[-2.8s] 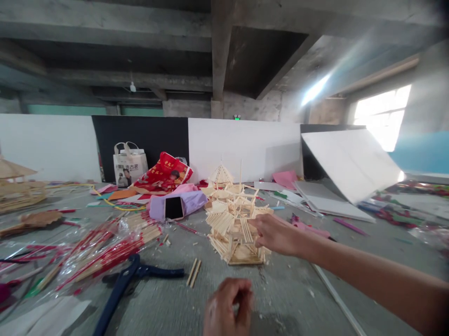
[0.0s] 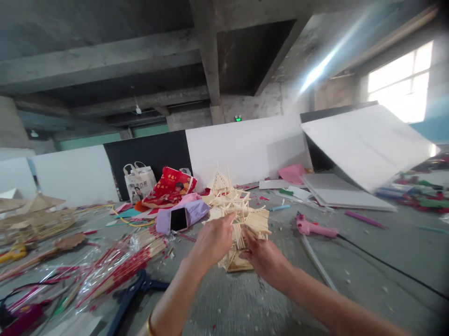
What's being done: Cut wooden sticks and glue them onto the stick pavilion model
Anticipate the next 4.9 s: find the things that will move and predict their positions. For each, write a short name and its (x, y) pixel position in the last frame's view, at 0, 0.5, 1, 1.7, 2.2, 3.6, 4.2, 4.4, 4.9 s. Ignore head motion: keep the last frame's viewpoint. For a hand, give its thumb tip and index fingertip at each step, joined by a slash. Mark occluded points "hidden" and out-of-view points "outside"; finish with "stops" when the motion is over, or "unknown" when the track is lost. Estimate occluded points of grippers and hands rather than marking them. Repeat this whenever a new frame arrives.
short wooden stick: hidden hidden (220, 282) (251, 250) (251, 255) (241, 234) stops
left hand: (231, 226)/(238, 214) (191, 277)/(193, 280) (220, 268)/(219, 280) (249, 253)/(252, 263) (248, 260)/(251, 273) (247, 267)/(247, 279) (250, 276)/(251, 287) (252, 277)/(253, 288) (254, 279)/(255, 291)
right hand: (245, 253)/(240, 231) (249, 319)/(249, 326) (252, 304)/(248, 312) (246, 239)/(252, 249) (253, 247)/(255, 257) (239, 236)/(247, 243) (240, 236)/(249, 244) (239, 236)/(249, 245) (246, 240)/(247, 246)

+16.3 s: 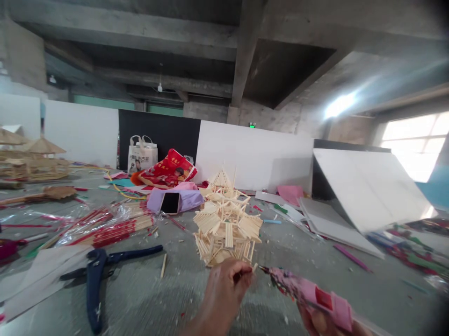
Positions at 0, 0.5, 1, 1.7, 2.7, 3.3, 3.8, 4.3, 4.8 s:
short wooden stick: (253, 270) (254, 271) (252, 267) (246, 267) (233, 237) (231, 235) stops
left hand: (251, 273)/(255, 276) (252, 276)/(256, 279) (251, 271)/(254, 273) (248, 261)/(242, 269) (216, 218)/(219, 219) (220, 222)/(227, 224) (221, 223)/(228, 224) stops

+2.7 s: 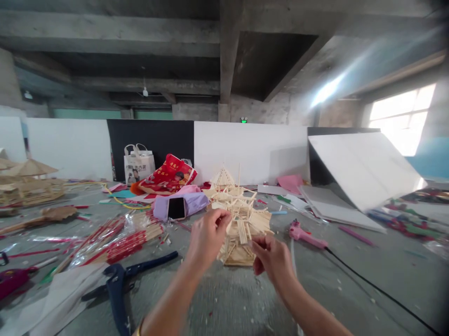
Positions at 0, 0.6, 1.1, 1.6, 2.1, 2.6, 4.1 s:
left hand: (230, 218)/(233, 218) (233, 221)/(239, 222) (234, 222)/(241, 222) (233, 223)/(241, 221) (233, 224)/(242, 220) stops
right hand: (250, 241)/(251, 246) (250, 238)/(248, 241) (249, 236)/(246, 240) (249, 236)/(247, 241) (250, 236)/(247, 241) (251, 237)/(245, 235) (259, 249)/(248, 232)

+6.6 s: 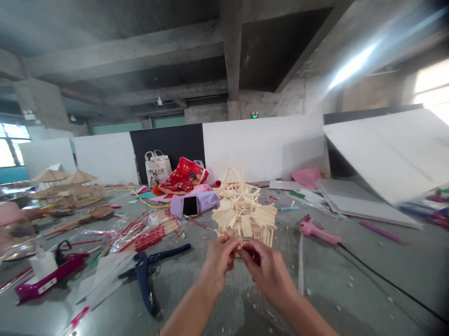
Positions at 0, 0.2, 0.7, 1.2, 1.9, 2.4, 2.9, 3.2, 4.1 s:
short wooden stick: (241, 245) (243, 242) (241, 238) (241, 238) (243, 244) (244, 237) (240, 229) (236, 223) (244, 226)
left hand: (242, 237)/(237, 247) (243, 233)/(236, 243) (242, 228)/(237, 238) (241, 231)/(239, 241) (238, 246)/(236, 258) (247, 244)/(244, 254) (238, 232)/(241, 241) (238, 232)/(237, 241) (240, 231)/(242, 239)
right hand: (242, 250)/(240, 253) (246, 248)/(245, 245) (246, 239)/(244, 236) (247, 238)/(242, 238) (252, 241)/(251, 244) (244, 235)/(248, 243) (243, 224)/(248, 228) (242, 223)/(246, 228) (249, 229)/(244, 213)

